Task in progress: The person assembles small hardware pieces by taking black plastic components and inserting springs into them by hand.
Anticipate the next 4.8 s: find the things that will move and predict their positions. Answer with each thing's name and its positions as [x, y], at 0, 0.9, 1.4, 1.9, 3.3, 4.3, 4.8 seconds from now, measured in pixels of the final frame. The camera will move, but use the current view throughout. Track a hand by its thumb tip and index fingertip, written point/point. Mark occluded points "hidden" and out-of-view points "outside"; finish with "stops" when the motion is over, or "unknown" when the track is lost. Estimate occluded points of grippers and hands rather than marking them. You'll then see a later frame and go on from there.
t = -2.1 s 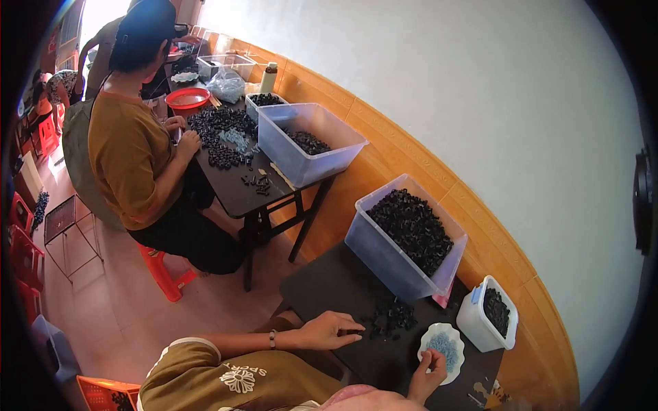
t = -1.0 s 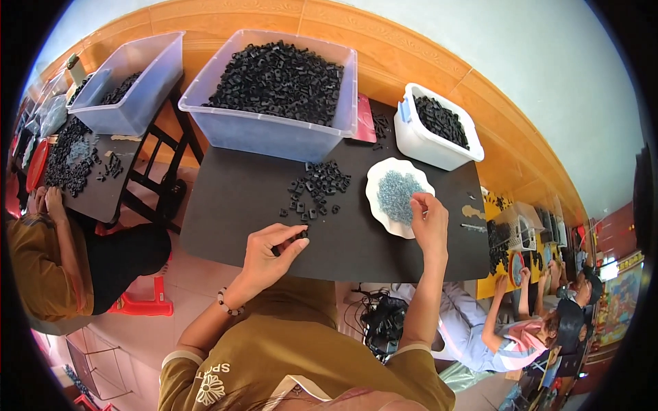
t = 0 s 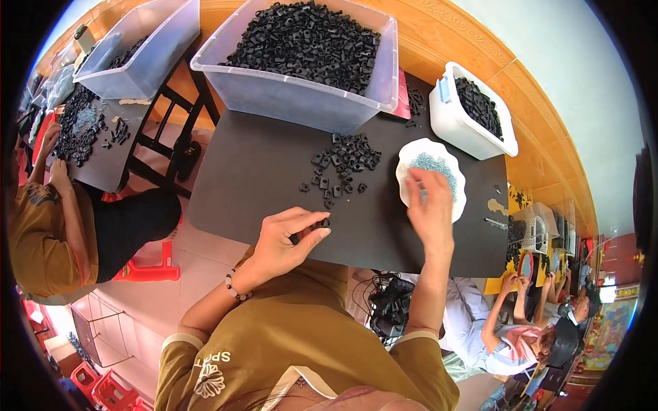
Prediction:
small black plastic housing: [324, 223] [324, 223] [328, 221] [329, 223] [337, 233] [339, 235] [345, 241]
left hand: [325, 232]/[328, 215] [324, 232]/[329, 215] [330, 230]/[331, 212] [330, 234]/[333, 214] [333, 240]/[339, 225] [336, 243]/[340, 226] [333, 244]/[345, 229]
right hand: [410, 182]/[413, 173] [417, 187]/[417, 181] [435, 177]/[433, 174] [437, 181]/[433, 179] [351, 234]/[351, 227] [359, 232]/[361, 224] [356, 246]/[359, 234]

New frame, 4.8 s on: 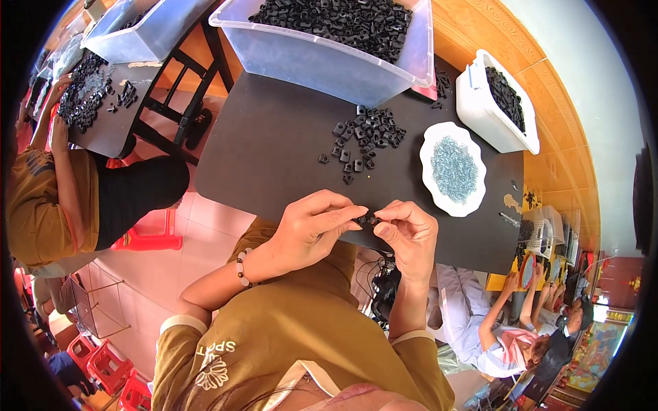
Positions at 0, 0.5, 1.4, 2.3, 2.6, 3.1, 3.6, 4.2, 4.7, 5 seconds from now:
small black plastic housing: [363, 220] [363, 224] [367, 233] [365, 236] [361, 234] [371, 220] [374, 230] [371, 230] stops
left hand: [350, 222]/[365, 208] [351, 228]/[365, 213] [347, 235]/[366, 223] [340, 239]/[363, 223] [339, 235]/[362, 219] [360, 223]/[372, 210] [362, 233]/[379, 219] [359, 238]/[372, 221] stops
right hand: [374, 226]/[379, 214] [370, 229]/[375, 221] [369, 236]/[377, 234] [366, 235]/[373, 234] [361, 230]/[368, 231] [396, 218]/[374, 208] [391, 222]/[355, 213] [395, 221]/[353, 216] [386, 222]/[349, 219] [389, 217]/[350, 219]

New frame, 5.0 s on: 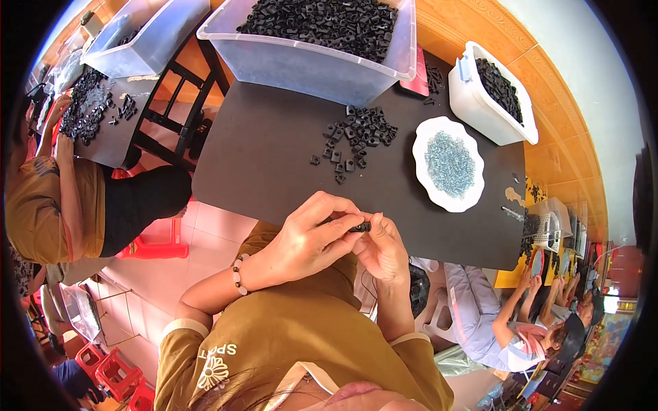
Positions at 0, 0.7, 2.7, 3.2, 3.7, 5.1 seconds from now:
left hand: [352, 236]/[362, 220] [353, 224]/[360, 206] [338, 201]/[342, 195] [339, 202]/[342, 198] [339, 203]/[343, 199] [346, 202]/[353, 203]
right hand: [383, 214]/[344, 219] [370, 210]/[368, 209] [492, 106]/[487, 102] [392, 140]/[391, 132] [382, 142]/[388, 136] [467, 176]/[469, 170]

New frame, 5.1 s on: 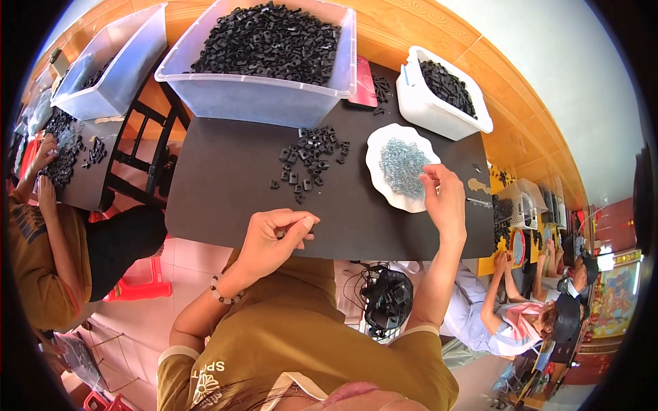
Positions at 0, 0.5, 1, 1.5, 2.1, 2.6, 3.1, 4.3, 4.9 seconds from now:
small black plastic housing: hidden hidden hidden [321, 218] [325, 231] [310, 232] [302, 224] [307, 219] [316, 226]
small black plastic clip: hidden hidden hidden hidden hidden hidden [349, 158] [329, 207] [324, 223]
left hand: [308, 220]/[316, 220] [301, 216]/[309, 211] [302, 217]/[310, 211] [316, 220]/[323, 208] [320, 235]/[327, 222] [310, 236]/[317, 226] [300, 230]/[305, 220] [305, 226]/[309, 212] [315, 233]/[316, 215]
right hand: [424, 177]/[426, 171] [405, 185]/[404, 178] [408, 177]/[410, 176] [403, 186]/[399, 190] [339, 228]/[341, 230] [314, 232]/[322, 227] [352, 161]/[355, 155] [332, 204]/[329, 200] [327, 227]/[326, 219]

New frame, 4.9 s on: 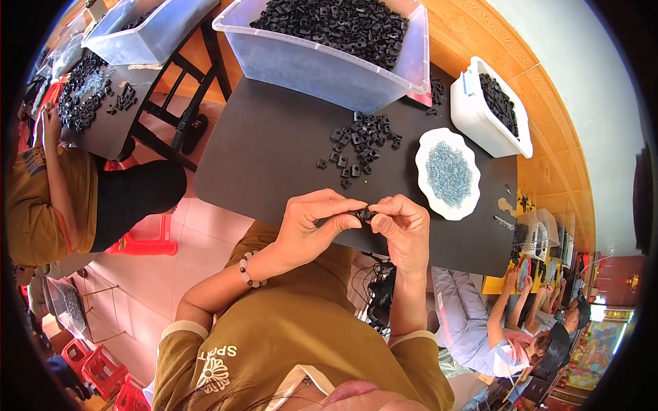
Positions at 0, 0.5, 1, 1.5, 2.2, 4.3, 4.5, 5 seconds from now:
small black plastic housing: [361, 215] [362, 216] [360, 220] [363, 229] [364, 224] [410, 177] hidden hidden
left hand: [358, 222]/[363, 204] [357, 223]/[364, 206] [355, 225]/[361, 207] [351, 233]/[365, 218] [356, 230]/[366, 212] [356, 212]/[360, 198] [350, 201]/[354, 195] [349, 204]/[355, 199]
right hand: [372, 219]/[372, 210] [373, 220]/[373, 213] [371, 222]/[372, 218] [365, 230]/[369, 228] [371, 229]/[371, 220] [414, 177]/[414, 180] [509, 109]/[508, 112] [384, 161]/[386, 148]

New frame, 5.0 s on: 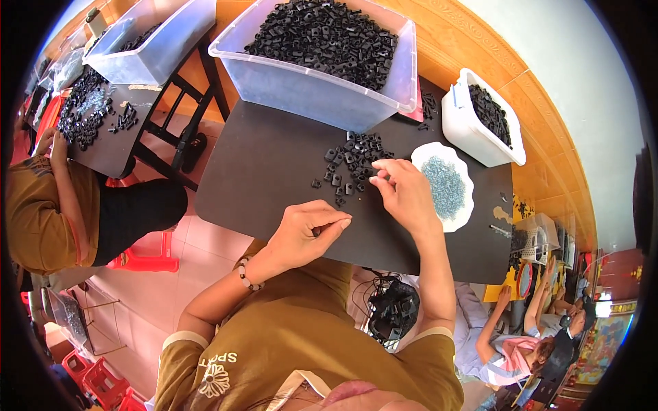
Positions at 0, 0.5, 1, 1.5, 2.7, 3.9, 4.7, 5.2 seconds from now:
small black plastic housing: [374, 173] [372, 179] [338, 211] [335, 211] [338, 215] stops
small black plastic clip: hidden hidden [388, 159] [388, 159] [388, 159] [388, 159] [387, 153] [381, 172]
left hand: [343, 222]/[349, 217] [344, 222]/[348, 216] [340, 219]/[346, 200] [339, 219]/[341, 201] [342, 225]/[344, 207] stops
right hand: [377, 179]/[378, 166] [377, 182]/[377, 176] [344, 213]/[336, 218] [432, 188]/[435, 186] [433, 168]/[434, 167] [367, 204]/[370, 200] [389, 155]/[391, 148] [385, 171]/[380, 166]

